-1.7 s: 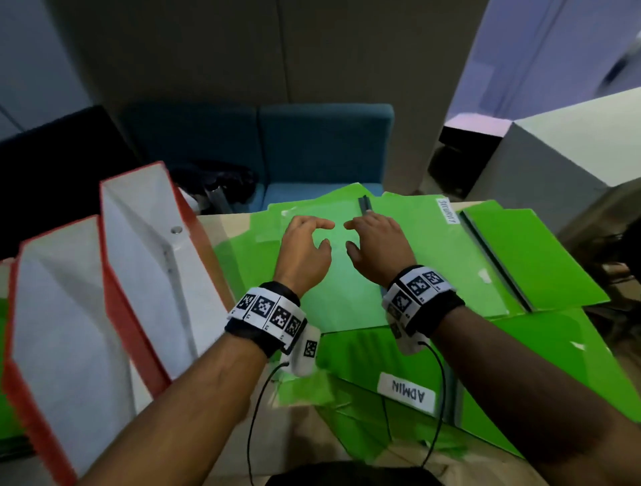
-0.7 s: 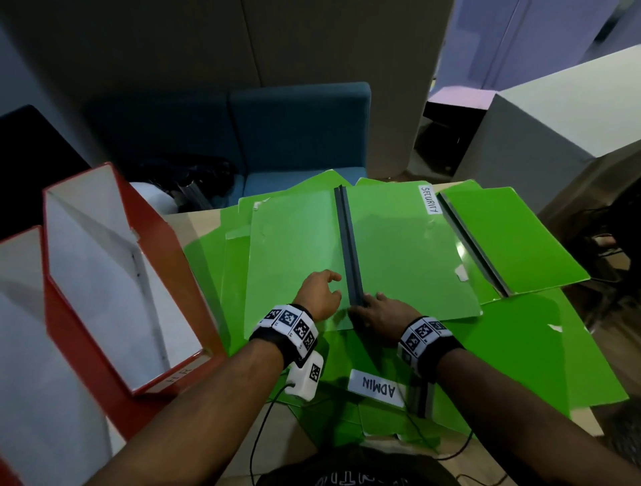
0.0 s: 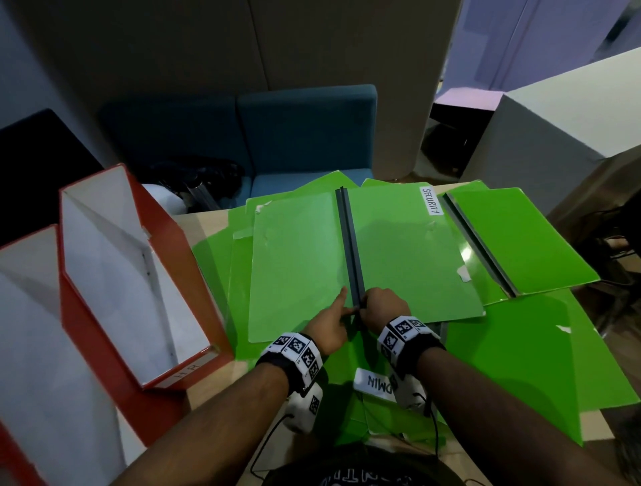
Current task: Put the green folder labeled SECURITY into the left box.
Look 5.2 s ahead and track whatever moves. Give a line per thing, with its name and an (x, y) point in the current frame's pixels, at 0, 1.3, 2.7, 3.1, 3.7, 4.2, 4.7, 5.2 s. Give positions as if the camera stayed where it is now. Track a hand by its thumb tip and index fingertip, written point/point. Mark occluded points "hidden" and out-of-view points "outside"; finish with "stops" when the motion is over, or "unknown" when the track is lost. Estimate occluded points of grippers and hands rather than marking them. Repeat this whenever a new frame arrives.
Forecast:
green folder with black SECURITY label: (353, 256) (329, 192) (117, 225) outside hidden hidden outside outside
left hand: (341, 327)/(345, 282) (353, 229)/(347, 200) (121, 262)/(131, 284) outside unknown
right hand: (361, 311)/(366, 311) (344, 265)/(337, 257) (219, 166)/(236, 145) outside outside outside outside outside

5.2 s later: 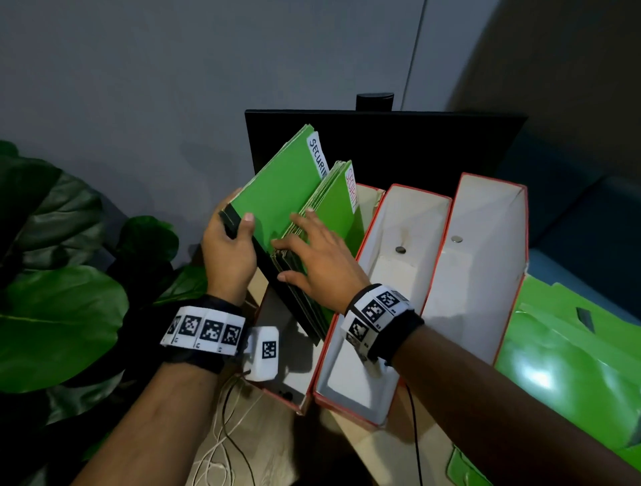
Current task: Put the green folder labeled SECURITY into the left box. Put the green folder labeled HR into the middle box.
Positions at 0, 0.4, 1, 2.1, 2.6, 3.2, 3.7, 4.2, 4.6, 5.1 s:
green folder with black SECURITY label: (280, 195) (276, 188) (316, 192) stops
bunch of green folders with red SECURITY label: (333, 220) (319, 231) (328, 235) stops
left hand: (249, 213)/(247, 197) (252, 209)/(210, 179) (491, 258)/(521, 248) outside/(595, 457) outside outside/(624, 433) outside outside outside outside
right hand: (281, 275)/(277, 241) (285, 285)/(278, 233) (484, 272)/(476, 266) outside outside outside outside outside outside outside

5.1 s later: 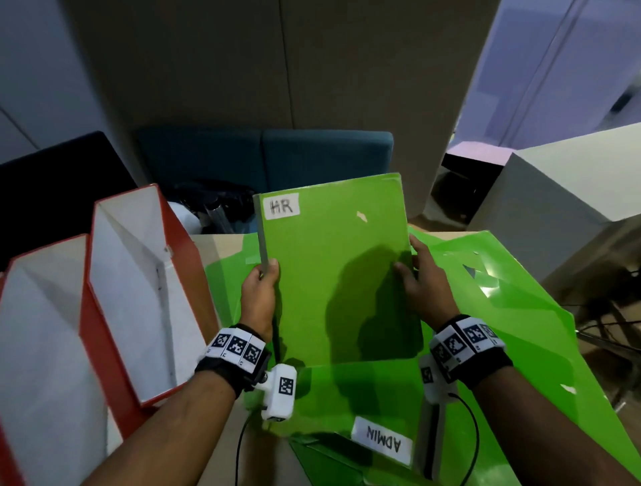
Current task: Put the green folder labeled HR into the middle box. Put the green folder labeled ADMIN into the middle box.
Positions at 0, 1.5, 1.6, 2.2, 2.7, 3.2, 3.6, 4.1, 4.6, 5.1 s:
green folder labeled HR: (339, 271) (105, 230) (122, 239) (145, 259) (130, 273) stops
green folder with bold ADMIN label: (433, 396) (433, 396) (433, 396) (433, 396) (433, 396) (433, 396) (487, 391) (447, 338) (434, 313) (435, 274)
left hand: (279, 261)/(283, 263) (29, 262)/outside (38, 267)/outside (89, 269)/(62, 238) (305, 309)/(310, 294) (357, 334)/(358, 318) (329, 328)/(321, 326) (295, 321)/(289, 318) (284, 327)/(284, 310) (328, 313)/(318, 299)
right hand: (397, 266)/(406, 235) (147, 307)/(118, 279) (149, 310)/(123, 284) (131, 320)/(119, 319) (336, 313)/(327, 304) (443, 361)/(444, 338) (443, 366)/(452, 341) (499, 380)/(508, 365) (524, 380)/(511, 355) (484, 326)/(484, 315)

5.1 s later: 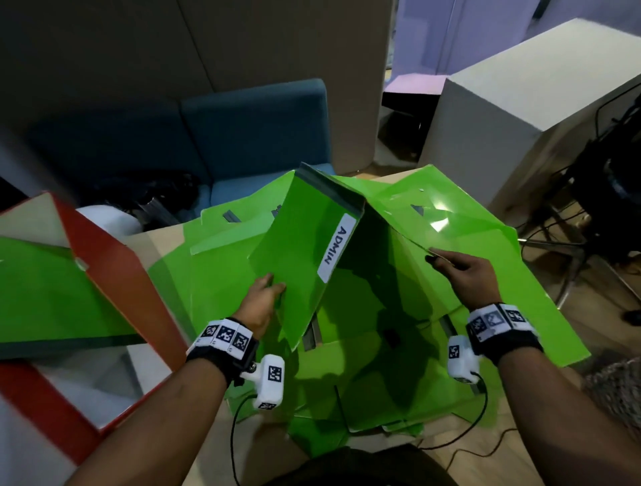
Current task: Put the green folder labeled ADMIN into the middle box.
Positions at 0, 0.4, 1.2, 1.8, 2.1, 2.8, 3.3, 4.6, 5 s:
green folder with bold ADMIN label: (330, 230) (315, 213) (256, 209) (56, 193) outside hidden outside outside outside
left hand: (284, 285)/(272, 274) (338, 258)/(310, 235) (218, 196)/(143, 165) (47, 223)/(24, 220) outside unknown
right hand: (433, 260)/(432, 250) (393, 255)/(386, 246) (373, 193)/(351, 173) (234, 173)/(266, 132) (100, 176)/(112, 111) outside outside (209, 285)/(196, 281) (344, 273)/(336, 264)

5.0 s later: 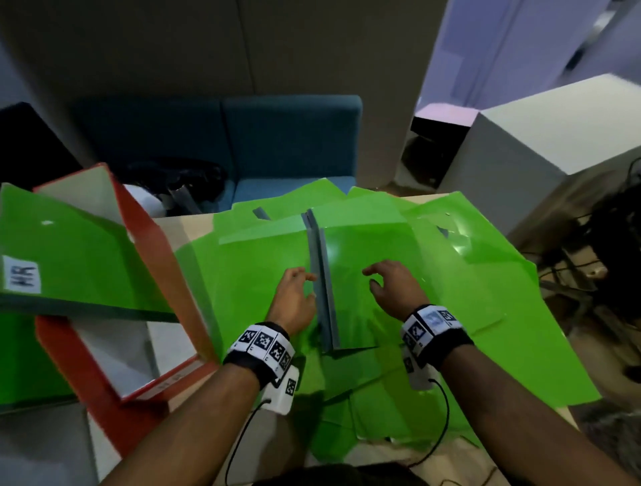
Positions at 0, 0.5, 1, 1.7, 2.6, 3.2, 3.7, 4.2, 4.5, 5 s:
green folder with thin ADMIN label: (324, 289) (322, 287) (320, 287) (319, 252) (355, 182) (377, 179) (351, 223) (326, 244) (326, 258) (315, 276)
left hand: (311, 292)/(316, 275) (290, 317)/(257, 300) (284, 369)/(272, 303) (253, 336)/(242, 282) (330, 272)/(328, 255) (302, 200)/(311, 179) (206, 172)/(196, 160) (339, 211)/(273, 161) (357, 200)/(342, 193) (209, 152)/(180, 181)
right hand: (371, 282)/(363, 272) (409, 352)/(404, 300) (412, 339)/(406, 308) (417, 298)/(409, 287) (408, 222)/(394, 226) (418, 200)/(409, 181) (495, 173)/(497, 171) (480, 174)/(479, 174) (489, 179)/(470, 179) (471, 190)/(475, 177)

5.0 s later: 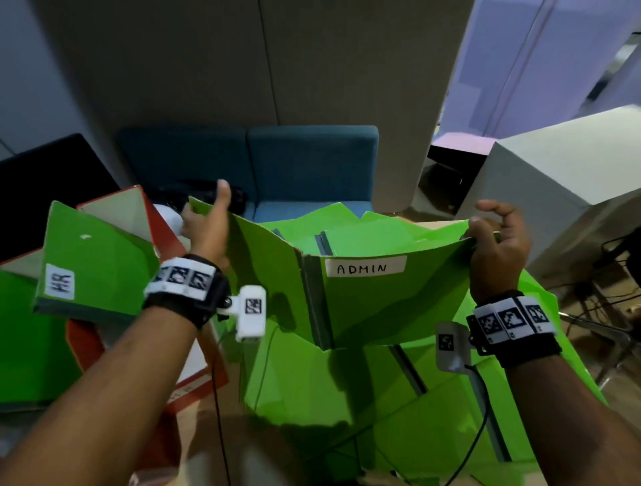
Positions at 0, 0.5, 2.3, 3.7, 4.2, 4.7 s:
green folder with thin ADMIN label: (320, 296) (346, 309) outside (25, 354) stops
green folder with dark spine: (396, 356) (396, 356) (396, 356) (396, 356) (396, 356) (385, 331)
left hand: (230, 178)/(203, 203) (294, 213)/(301, 191) unknown
right hand: (474, 218)/(478, 206) (433, 215)/(417, 214) outside (163, 286)/(148, 286) (347, 294)/(339, 287) (397, 349)/(395, 333)

